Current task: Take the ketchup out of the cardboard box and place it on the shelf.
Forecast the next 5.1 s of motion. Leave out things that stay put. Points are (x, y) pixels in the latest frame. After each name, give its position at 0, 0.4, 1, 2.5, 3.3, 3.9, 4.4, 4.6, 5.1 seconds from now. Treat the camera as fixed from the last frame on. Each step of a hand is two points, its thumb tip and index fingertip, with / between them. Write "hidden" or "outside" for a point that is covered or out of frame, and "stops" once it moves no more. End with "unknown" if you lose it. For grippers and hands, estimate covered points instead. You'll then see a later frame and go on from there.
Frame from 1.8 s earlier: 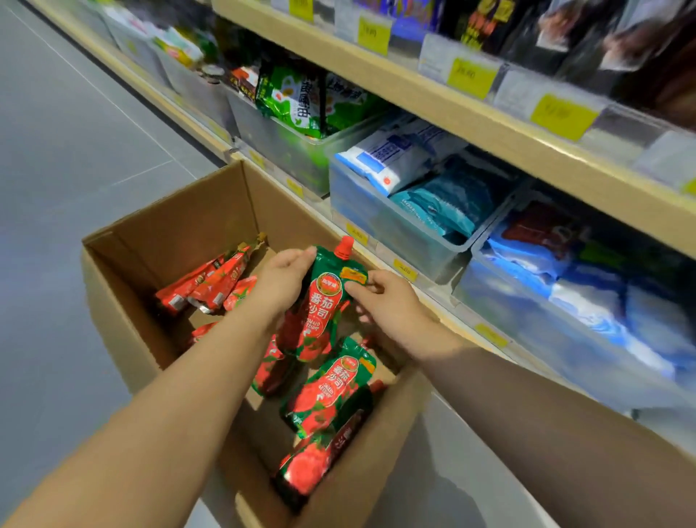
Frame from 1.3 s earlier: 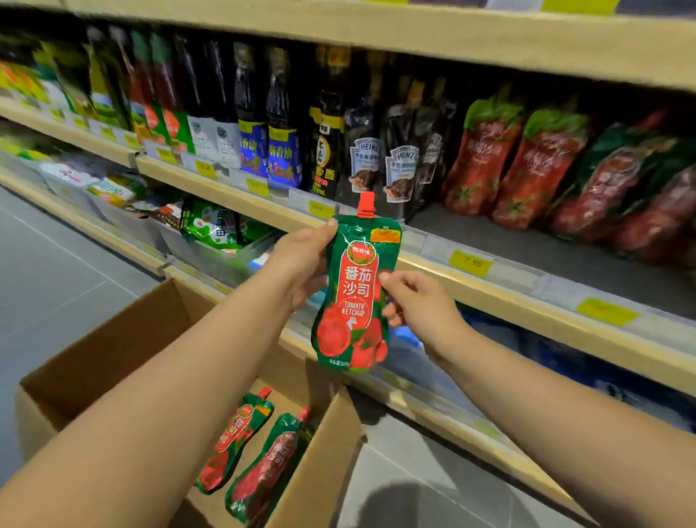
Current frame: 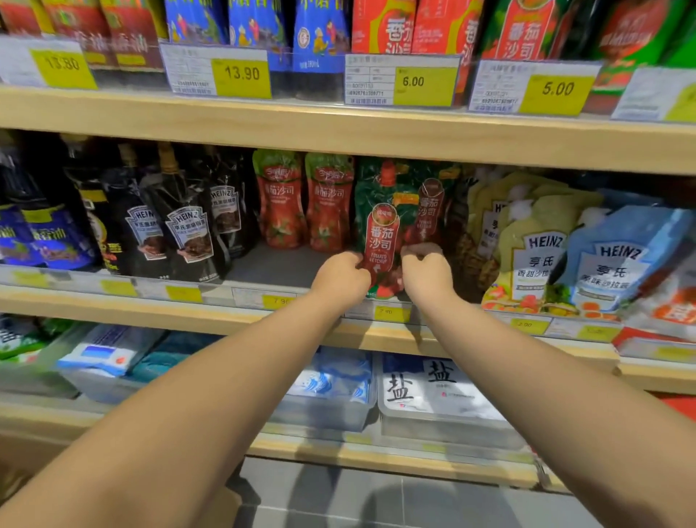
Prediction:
dark green ketchup pouch with red cap: (383, 234) (411, 230) (440, 219) hidden hidden hidden (439, 227) stops
dark green ketchup pouch with red cap: hidden hidden hidden outside outside (99, 422) (222, 332) (279, 290) (343, 237)
left hand: (365, 268)/(366, 261) (392, 267)/(393, 255) (403, 257)/(410, 237) outside outside/(65, 516) (84, 414)/(93, 417) (203, 310)/(205, 320) (260, 263)/(260, 258) (318, 236)/(322, 219)
right hand: (408, 247)/(407, 250) (427, 253)/(428, 244) (447, 241)/(443, 235) outside (88, 496)/(82, 508) (149, 357)/(141, 362) (265, 309)/(256, 326) (312, 270)/(304, 285) (369, 225)/(363, 225)

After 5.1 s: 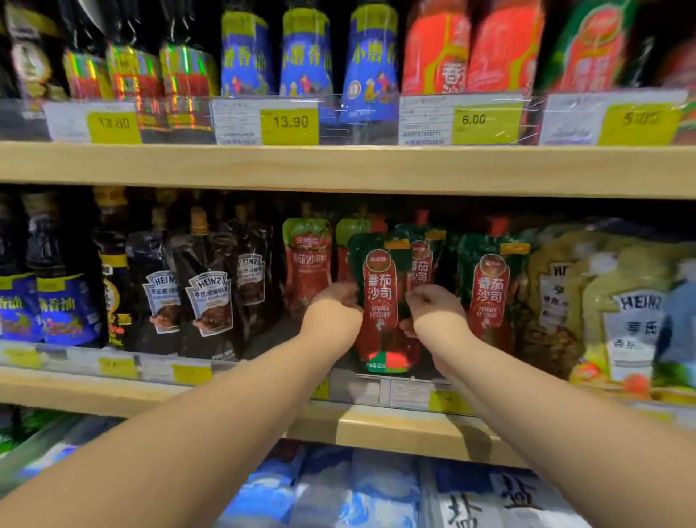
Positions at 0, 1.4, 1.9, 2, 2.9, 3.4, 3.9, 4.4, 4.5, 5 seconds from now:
dark green ketchup pouch with red cap: (383, 303) (420, 278) (423, 284) stops
red ketchup pouch with light green top: outside outside outside outside outside outside outside outside outside (213, 467)
left hand: (352, 303)/(356, 285) (404, 311)/(401, 297) (218, 388)/(220, 364) (167, 457)/(171, 430) outside outside outside (25, 513)/outside (41, 465)/(57, 503) (219, 342)/(218, 370)
right hand: (411, 291)/(402, 291) (426, 304)/(425, 294) (266, 389)/(275, 382) (215, 436)/(227, 432) outside outside outside outside outside (263, 413)/(254, 437)

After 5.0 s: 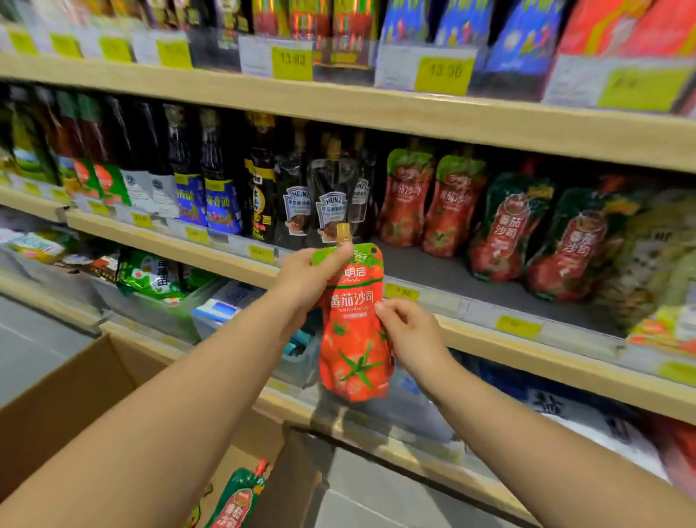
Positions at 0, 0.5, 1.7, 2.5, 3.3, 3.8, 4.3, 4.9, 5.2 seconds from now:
red ketchup pouch with light green top: (355, 323) (434, 224) (447, 213) (458, 207) stops
red ketchup pouch with light green top: (154, 514) (154, 514) (154, 514) (154, 514) (154, 514) (116, 524) (179, 433) (277, 315) (345, 286)
left hand: (355, 245)/(350, 265) (428, 229)/(414, 219) (438, 242)/(431, 246) (307, 339)/(306, 319) (152, 466)/(154, 470) (186, 487)/(174, 491) (179, 424)/(188, 415) (259, 294)/(260, 302) (329, 271)/(327, 266)
right hand: (376, 301)/(370, 315) (457, 213)/(451, 218) (455, 237)/(449, 236) (348, 297)/(345, 300) (186, 482)/(178, 483) (194, 492)/(183, 495) (191, 403)/(185, 411) (309, 331)/(300, 339) (379, 301)/(370, 310)

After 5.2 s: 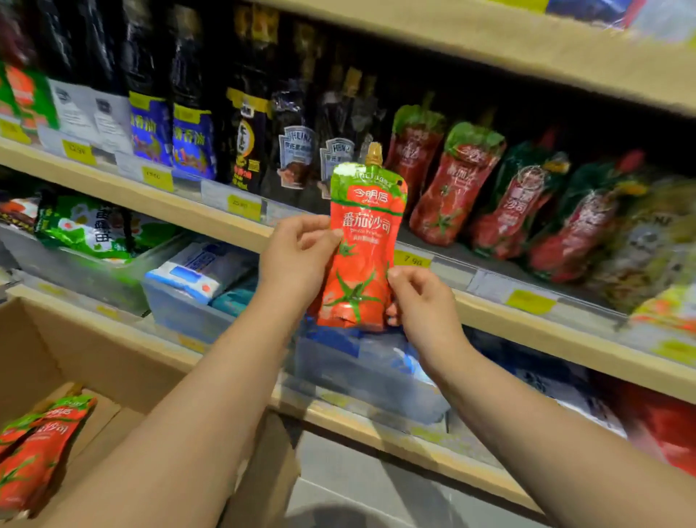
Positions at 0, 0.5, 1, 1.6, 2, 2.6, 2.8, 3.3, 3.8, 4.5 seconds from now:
red ketchup pouch with light green top: (360, 246) (435, 154) (404, 175) (406, 166) stops
dark green ketchup pouch with red cap: (182, 527) (182, 527) (182, 527) (182, 527) (182, 527) (182, 527) (182, 527) outside outside (162, 355)
left hand: (338, 229)/(335, 223) (404, 174)/(417, 141) (391, 196)/(392, 150) (400, 207)/(384, 196) (397, 206)/(381, 199) (236, 279)/(239, 272) (170, 358)/(174, 368) (137, 505)/(140, 512) outside (139, 310)/(127, 334)
right hand: (391, 269)/(383, 278) (458, 185)/(448, 181) (415, 208)/(411, 204) (428, 187)/(425, 183) (429, 184)/(422, 180) (277, 276)/(280, 277) (195, 365)/(193, 362) (197, 492)/(194, 489) (184, 506)/(189, 497) (200, 351)/(202, 351)

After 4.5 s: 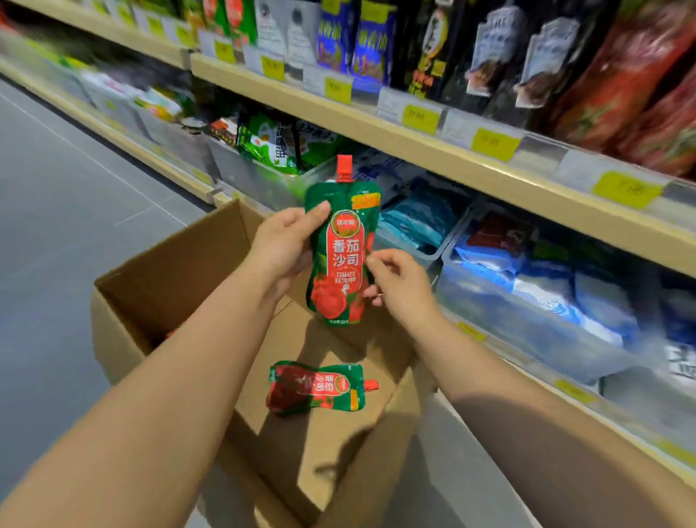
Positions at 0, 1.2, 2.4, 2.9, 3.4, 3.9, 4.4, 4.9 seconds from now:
dark green ketchup pouch with red cap: (343, 250) outside outside stops
dark green ketchup pouch with red cap: (318, 388) (318, 388) (318, 388) (318, 388) (322, 384) (301, 360) (315, 298) (465, 204)
left hand: (331, 207)/(322, 226) outside (636, 148)/(646, 134) (305, 321)/(298, 324) (305, 367)/(300, 362) (316, 325)/(311, 334) (317, 253)/(317, 272) (449, 194)/(456, 214)
right hand: (369, 255)/(367, 256) outside (668, 187)/outside (342, 307)/(339, 313) (346, 358)/(349, 371) (341, 335)/(342, 332) (329, 307)/(330, 313) (492, 221)/(481, 232)

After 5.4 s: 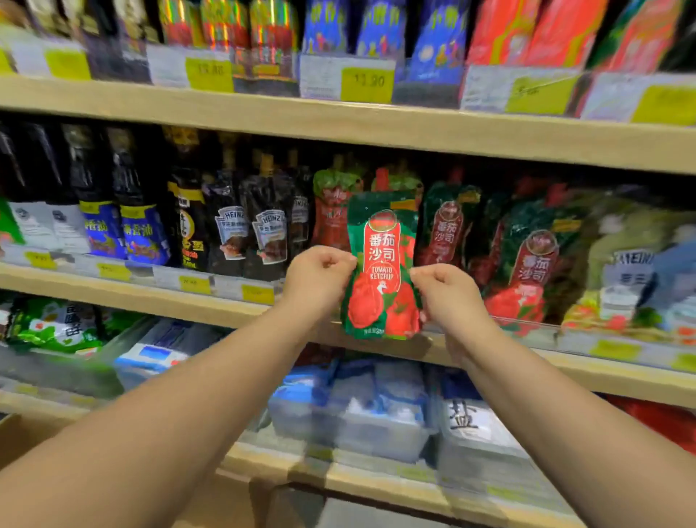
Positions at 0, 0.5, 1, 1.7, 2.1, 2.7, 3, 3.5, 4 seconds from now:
dark green ketchup pouch with red cap: (383, 265) (416, 246) (444, 246) (462, 247) stops
red ketchup pouch with light green top: outside outside outside outside outside outside outside outside (158, 408)
left hand: (354, 255)/(359, 265) (397, 260)/(399, 240) (422, 277)/(420, 257) (301, 308)/(307, 296) (152, 439)/(160, 429) outside outside outside (140, 409)/(144, 421)
right hand: (410, 270)/(405, 287) (456, 261)/(444, 256) (476, 272)/(479, 244) (338, 310)/(341, 299) (172, 430)/(172, 419) outside outside (110, 523)/(119, 525) (200, 398)/(197, 411)

